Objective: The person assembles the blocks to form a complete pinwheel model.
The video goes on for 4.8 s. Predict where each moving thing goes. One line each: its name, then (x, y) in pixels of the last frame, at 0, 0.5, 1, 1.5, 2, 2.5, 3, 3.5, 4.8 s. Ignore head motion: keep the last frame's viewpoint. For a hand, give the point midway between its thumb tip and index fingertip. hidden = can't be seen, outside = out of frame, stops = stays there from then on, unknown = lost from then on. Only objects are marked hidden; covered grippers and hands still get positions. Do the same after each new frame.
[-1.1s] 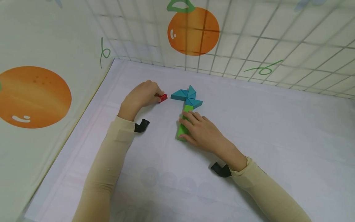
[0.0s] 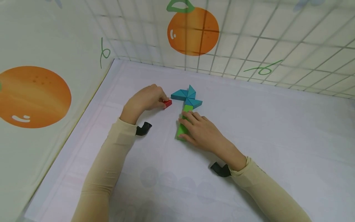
red triangular block: (168, 104) (169, 104) (175, 102) (179, 102) (181, 101) stops
left hand: (165, 106) (168, 105) (171, 106) (175, 104) (177, 104) (178, 104) (179, 104) (163, 93) (147, 96)

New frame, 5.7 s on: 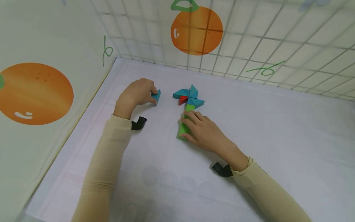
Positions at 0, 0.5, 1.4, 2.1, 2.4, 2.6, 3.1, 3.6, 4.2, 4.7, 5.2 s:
blue triangular block: (156, 96) (161, 99) (168, 106) (172, 110) (173, 111) (176, 111) (180, 109) (184, 108) stops
left hand: (156, 99) (160, 102) (162, 110) (170, 113) (172, 114) (175, 115) (178, 112) (180, 112) (181, 110) (182, 107) (181, 106)

